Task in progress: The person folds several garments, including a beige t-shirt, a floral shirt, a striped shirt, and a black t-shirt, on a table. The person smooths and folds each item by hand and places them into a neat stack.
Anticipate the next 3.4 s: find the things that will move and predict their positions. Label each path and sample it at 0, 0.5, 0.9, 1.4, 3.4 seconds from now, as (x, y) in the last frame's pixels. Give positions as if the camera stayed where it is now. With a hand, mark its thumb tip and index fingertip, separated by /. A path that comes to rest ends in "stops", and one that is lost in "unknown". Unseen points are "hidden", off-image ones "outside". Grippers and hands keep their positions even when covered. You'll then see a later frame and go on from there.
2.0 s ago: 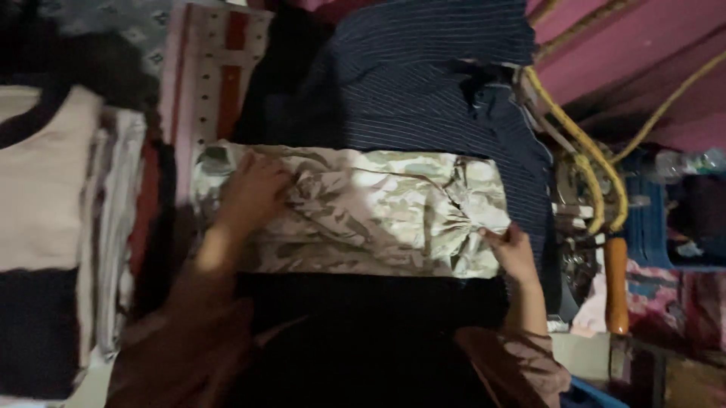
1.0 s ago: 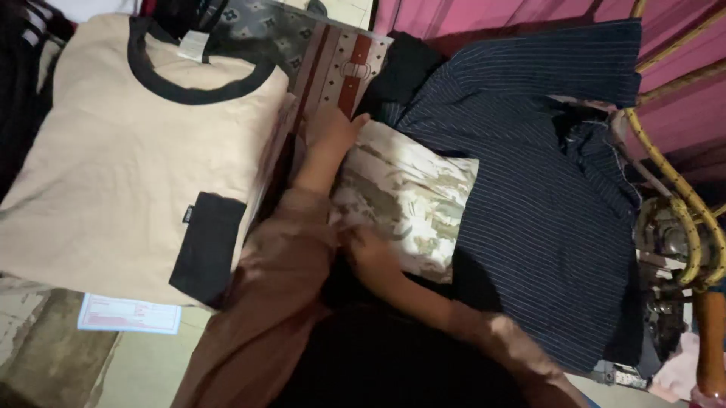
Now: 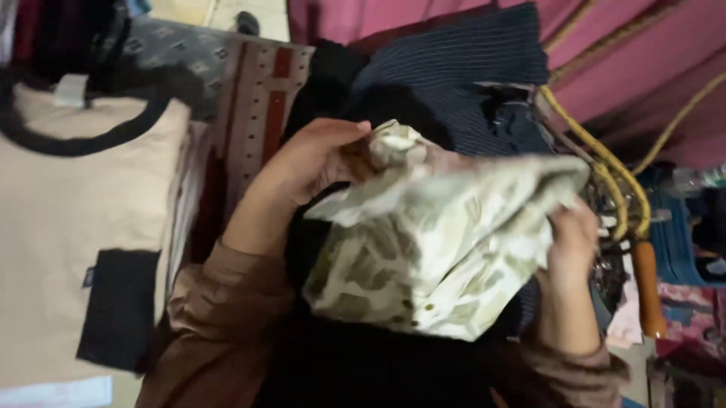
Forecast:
green and white patterned shirt: (437, 240) (421, 219) (419, 220) (428, 214) outside
left hand: (367, 130)/(369, 152) (379, 223)/(371, 217) (372, 224)/(362, 216) (391, 195)/(371, 191) outside
right hand: (548, 210)/(536, 194) (470, 245)/(469, 243) (465, 247)/(463, 244) (477, 221)/(491, 233) (27, 118)/outside

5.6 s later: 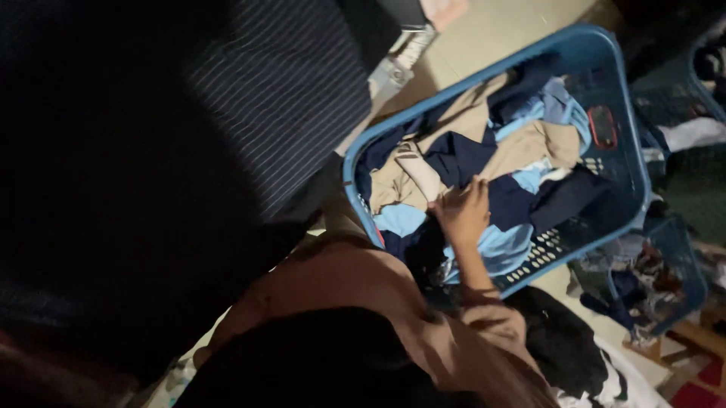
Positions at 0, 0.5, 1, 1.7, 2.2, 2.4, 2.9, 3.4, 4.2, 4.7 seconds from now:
navy striped shirt: (216, 113) (216, 113) (193, 113) (173, 86) (151, 58) (136, 66) (139, 78) (90, 96) (156, 93) (126, 74)
left hand: (82, 249)/(48, 218) (143, 253)/(96, 231) (209, 345)/(202, 327) (187, 266)/(202, 249) (13, 212)/outside (97, 271)/(78, 280) (101, 300)/(80, 298) (123, 285)/(120, 281) (97, 299)/(97, 283) outside
right hand: (435, 203)/(474, 183) (436, 160)/(461, 132) (404, 149)/(379, 133) (343, 37)/(336, 22) (351, 26)/(363, 15) (370, 25)/(379, 24) (342, 6)/outside outside (348, 48)/(349, 42) (193, 11)/outside

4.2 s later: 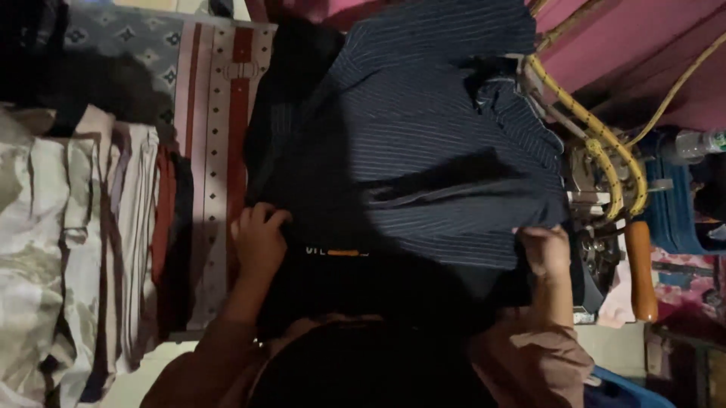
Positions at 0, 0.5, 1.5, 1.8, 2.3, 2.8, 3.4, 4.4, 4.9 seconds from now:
navy striped shirt: (420, 164) (426, 151) (416, 155) (417, 156) (396, 140) (424, 172) (442, 175) (363, 169) (367, 181)
left hand: (275, 227)/(287, 218) (349, 107)/(325, 65) (291, 91)/(310, 84) (286, 95)/(307, 86) (285, 99)/(306, 91) (293, 101)/(307, 102) (369, 102)/(380, 66) (354, 125)/(377, 126) (314, 162)/(308, 121)
right hand: (531, 231)/(532, 229) (488, 156)/(481, 140) (552, 224)/(549, 217) (559, 231)/(553, 212) (504, 60)/(489, 61) (596, 215)/(570, 169) (544, 276)/(548, 279) (422, 210)/(439, 184) (331, 235)/(319, 200)

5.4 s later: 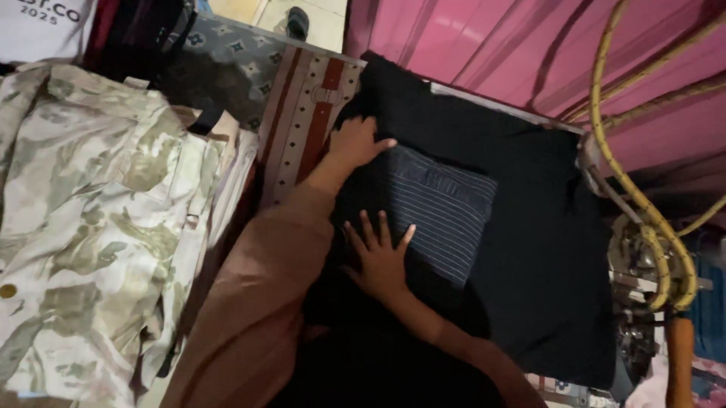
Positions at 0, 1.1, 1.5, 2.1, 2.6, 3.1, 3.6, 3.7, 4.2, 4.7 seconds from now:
navy striped shirt: (417, 213) (440, 234) (446, 230) (445, 227) (452, 226) (450, 229) (431, 224) (418, 226) (54, 188) (116, 222)
left hand: (390, 145)/(370, 128) (407, 176)/(400, 166) (411, 169)/(395, 164) (386, 236)/(369, 232) (421, 285)/(431, 248) (396, 243)/(373, 215) (357, 263)/(341, 246) (330, 274)/(314, 256) outside outside
right hand: (345, 263)/(347, 225) (505, 228)/(512, 223) (512, 221)/(516, 226) (502, 270)/(498, 273) (487, 275)/(513, 252) (503, 251)/(507, 249) (492, 215)/(481, 199) (485, 201)/(470, 180) (146, 107)/(132, 92) (170, 163)/(153, 155)

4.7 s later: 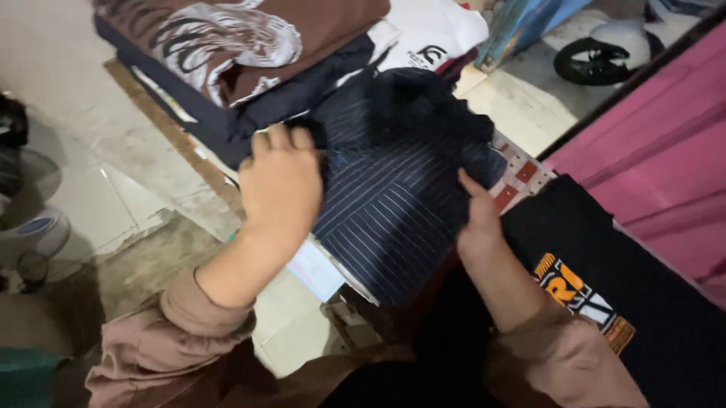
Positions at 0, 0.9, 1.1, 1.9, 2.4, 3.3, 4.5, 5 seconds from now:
navy striped shirt: (391, 181) (358, 176) stops
black printed t-shirt: (601, 300) (604, 349) (598, 354) (593, 359) (592, 362) (609, 351) (598, 348) (575, 336)
left hand: (329, 156)/(310, 138) (450, 334)/(447, 309) (431, 323)/(409, 298) (443, 327)/(435, 318) (416, 324)/(423, 318) (446, 280)/(436, 256) (458, 264)/(440, 254) (508, 227)/(505, 217)
right hand: (459, 167)/(445, 155) outside outside outside outside outside outside outside

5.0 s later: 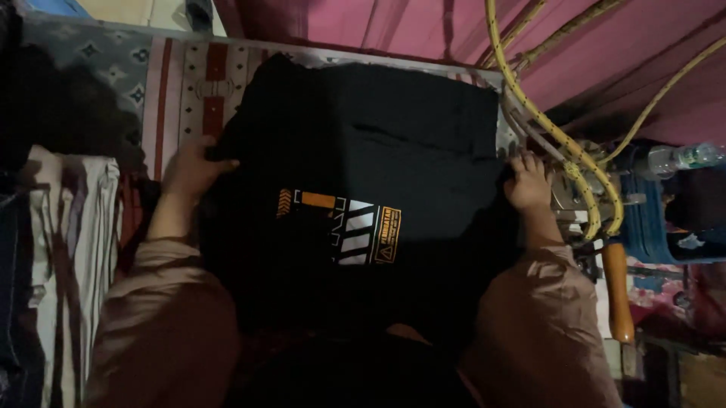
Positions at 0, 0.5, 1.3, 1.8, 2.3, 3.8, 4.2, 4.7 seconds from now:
black printed t-shirt: (363, 204) (387, 231) (380, 219) (411, 211) (401, 248) (367, 230) (384, 227) (355, 227)
left hand: (231, 162)/(225, 150) (208, 175)/(217, 175) (249, 147)/(252, 142) (413, 183)/(416, 175) (313, 161)/(312, 145) (338, 250)/(351, 218) (331, 251)/(333, 216) (365, 259)/(376, 223)
right hand: (508, 182)/(512, 153) (556, 245)/(559, 234) (339, 111)/(352, 108) (296, 253)/(310, 203) (352, 252)/(350, 249) (537, 191)/(555, 186) (522, 214)/(557, 214) (490, 225)/(492, 197)

